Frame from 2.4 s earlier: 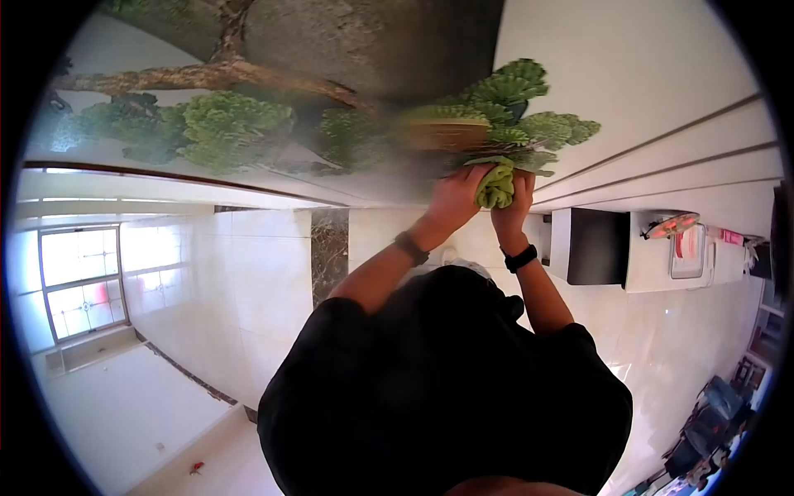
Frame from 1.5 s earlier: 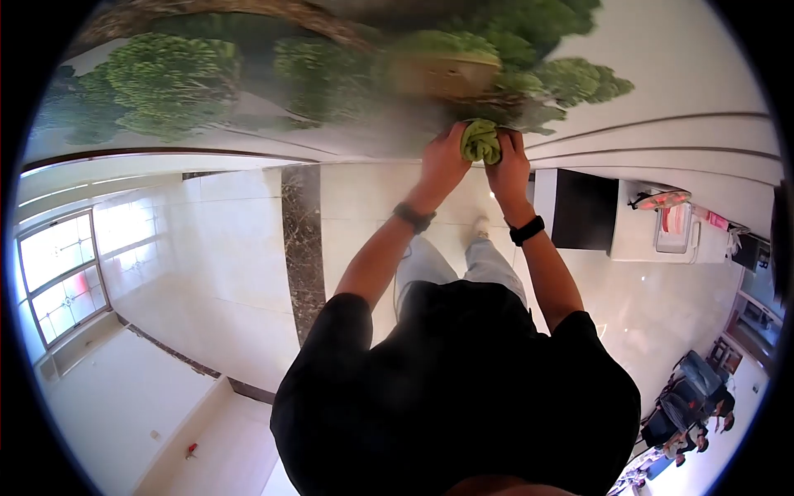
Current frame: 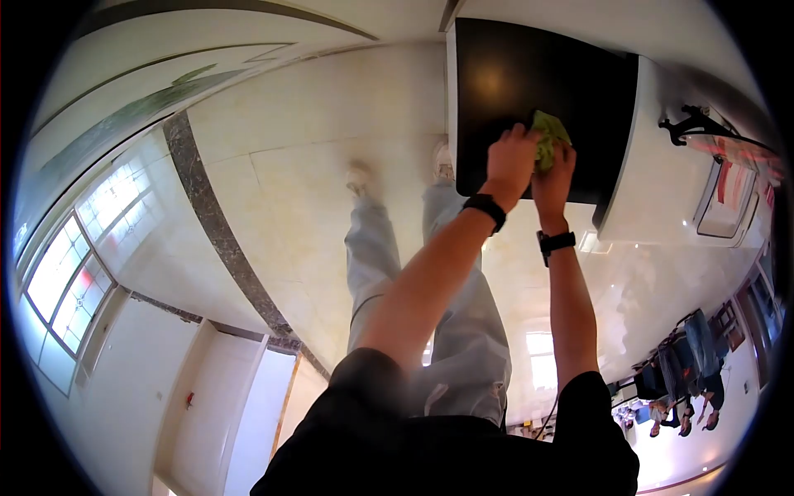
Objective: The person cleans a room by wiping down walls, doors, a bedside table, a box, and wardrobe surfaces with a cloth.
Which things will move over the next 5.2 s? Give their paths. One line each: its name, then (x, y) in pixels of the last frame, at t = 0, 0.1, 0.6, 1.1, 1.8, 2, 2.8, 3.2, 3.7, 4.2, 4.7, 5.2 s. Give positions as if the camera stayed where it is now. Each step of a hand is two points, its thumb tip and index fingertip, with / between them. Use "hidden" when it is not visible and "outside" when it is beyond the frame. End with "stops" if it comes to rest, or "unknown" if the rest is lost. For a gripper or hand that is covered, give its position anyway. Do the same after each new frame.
green cleaning cloth: (548, 139) (555, 159) (483, 137) (562, 141) (540, 64) (575, 92) (528, 170) (492, 194) (404, 307) hidden hidden hidden
left hand: (525, 150)/(534, 137) (532, 172)/(538, 157) (471, 157)/(466, 138) (546, 159)/(544, 142) (521, 75)/(518, 65) (554, 95)/(553, 92) (510, 180)/(515, 166) (477, 207)/(477, 197) (390, 333)/(382, 303) unknown
right hand: (542, 162)/(549, 138) (547, 181)/(556, 159) (492, 155)/(486, 134) (555, 162)/(562, 139) (538, 80)/(544, 58) (564, 108)/(580, 90) (528, 193)/(533, 170) (490, 209)/(497, 188) (433, 321)/(417, 300) unknown

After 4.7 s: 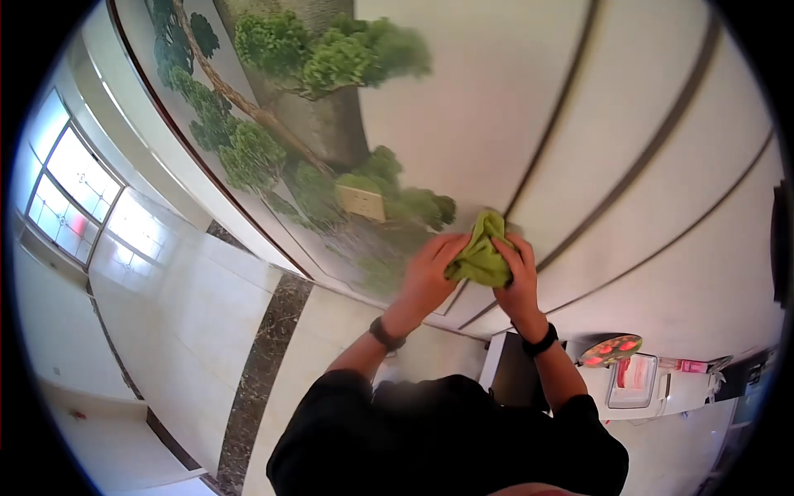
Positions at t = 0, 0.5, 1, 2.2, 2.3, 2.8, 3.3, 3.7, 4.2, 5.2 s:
green cleaning cloth: (483, 252) (370, 188) (446, 221) (303, 210) (287, 199) (303, 191) (240, 159) (269, 196) (279, 173) (358, 217)
left hand: (458, 263)/(467, 235) (359, 197)/(356, 168) (424, 215)/(432, 197) (299, 213)/(294, 197) (285, 205)/(278, 188) (292, 192)/(289, 176) (238, 164)/(229, 151) (265, 200)/(262, 191) (273, 175)/(267, 166) (342, 217)/(345, 198)
right hand: (493, 271)/(495, 241) (386, 202)/(374, 171) (451, 230)/(460, 210) (314, 218)/(307, 198) (297, 208)/(290, 186) (312, 200)/(311, 179) (246, 169)/(237, 146) (274, 204)/(264, 183) (287, 185)/(276, 158) (362, 225)/(367, 206)

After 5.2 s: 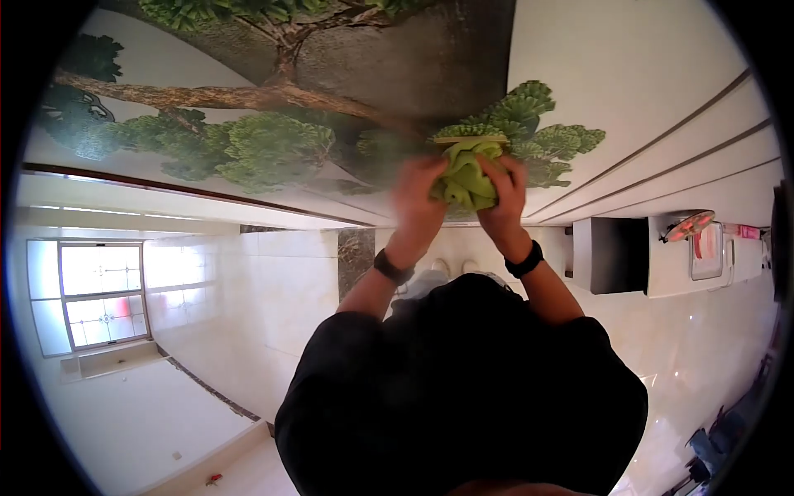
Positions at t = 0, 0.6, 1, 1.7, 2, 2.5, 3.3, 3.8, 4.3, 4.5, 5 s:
green cleaning cloth: (469, 176) (509, 195) (369, 191) (356, 187) (260, 196) (208, 207) (194, 207) (163, 202) (203, 208) (224, 211) (200, 214)
left hand: (443, 182)/(446, 159) (485, 205)/(498, 185) (355, 199)/(351, 184) (341, 194)/(333, 179) (255, 203)/(241, 191) (207, 210)/(193, 202) (192, 206)/(181, 198) (165, 202)/(150, 198) (201, 206)/(191, 201) (219, 213)/(211, 206) (200, 214)/(193, 209)
right hand: (472, 182)/(478, 158) (503, 199)/(516, 182) (391, 200)/(373, 179) (372, 194)/(359, 172) (274, 199)/(257, 184) (219, 208)/(206, 197) (205, 207)/(193, 196) (173, 199)/(161, 187) (211, 208)/(201, 194) (235, 213)/(226, 197) (207, 217)/(198, 207)

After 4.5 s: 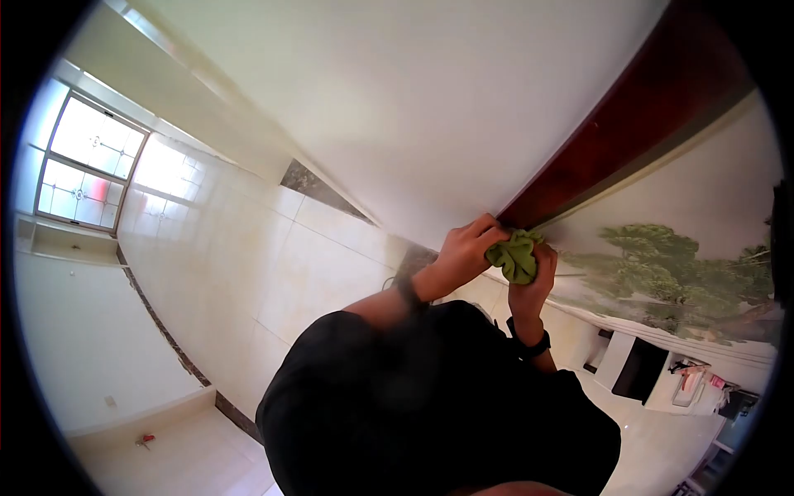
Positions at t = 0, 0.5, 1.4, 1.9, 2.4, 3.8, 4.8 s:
green cleaning cloth: (515, 255) (416, 208) (409, 196) (318, 127) (270, 149) (287, 161) (269, 157)
left hand: (500, 249)/(506, 238) (402, 202)/(402, 188) (387, 186)/(395, 170) (308, 127)/(293, 97) (262, 158)/(247, 137) (279, 157)/(266, 142) (260, 149)/(254, 141)
right hand: (514, 260)/(530, 239) (424, 219)/(427, 197) (414, 197)/(430, 187) (324, 132)/(332, 108) (285, 154)/(274, 130) (302, 168)/(297, 147) (281, 178)/(270, 149)

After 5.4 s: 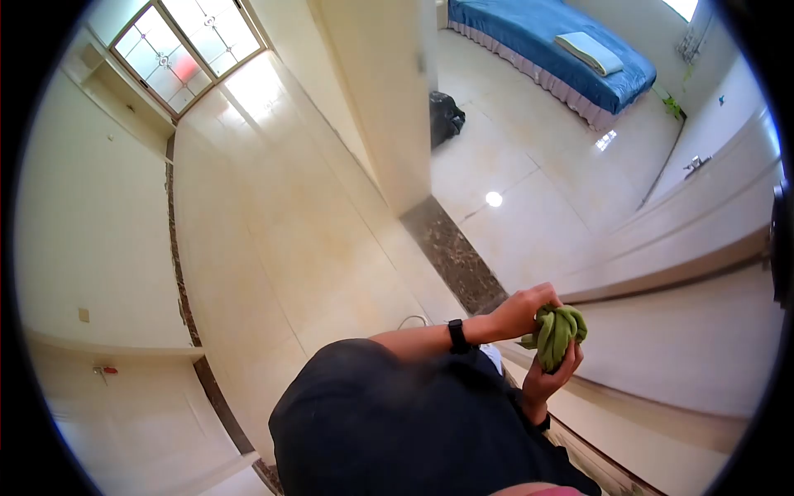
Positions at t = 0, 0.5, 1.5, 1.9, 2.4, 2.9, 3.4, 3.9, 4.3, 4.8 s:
green cleaning cloth: (557, 335) (451, 119) (379, 36) outside (424, 10) (418, 9) (353, 17) outside (372, 44) (415, 49)
left hand: (551, 317)/(556, 303) (441, 135)/(436, 101) (374, 43)/(374, 23) outside (418, 15)/outside (410, 15)/outside (350, 23)/(338, 14) outside (366, 49)/(361, 36) (407, 50)/(411, 38)
right hand: (544, 349)/(570, 336) (454, 133)/(462, 110) (380, 44)/(381, 29) outside (422, 18)/(423, 8) (415, 16)/(418, 6) (365, 21)/(359, 4) outside (380, 49)/(375, 35) (405, 60)/(415, 46)

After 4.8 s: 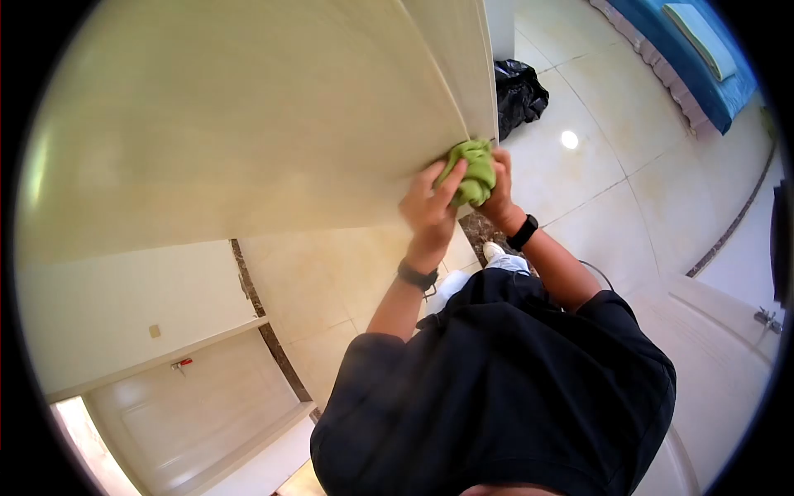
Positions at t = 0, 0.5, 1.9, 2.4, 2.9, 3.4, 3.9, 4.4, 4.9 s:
green cleaning cloth: (470, 172) (478, 182) (575, 438) outside outside outside outside outside outside
left hand: (452, 182)/(461, 164) (462, 194)/(473, 172) (557, 436)/(594, 435) outside outside outside outside outside outside
right hand: (451, 182)/(471, 160) (476, 187)/(484, 168) (567, 439)/(587, 442) outside outside outside outside outside outside

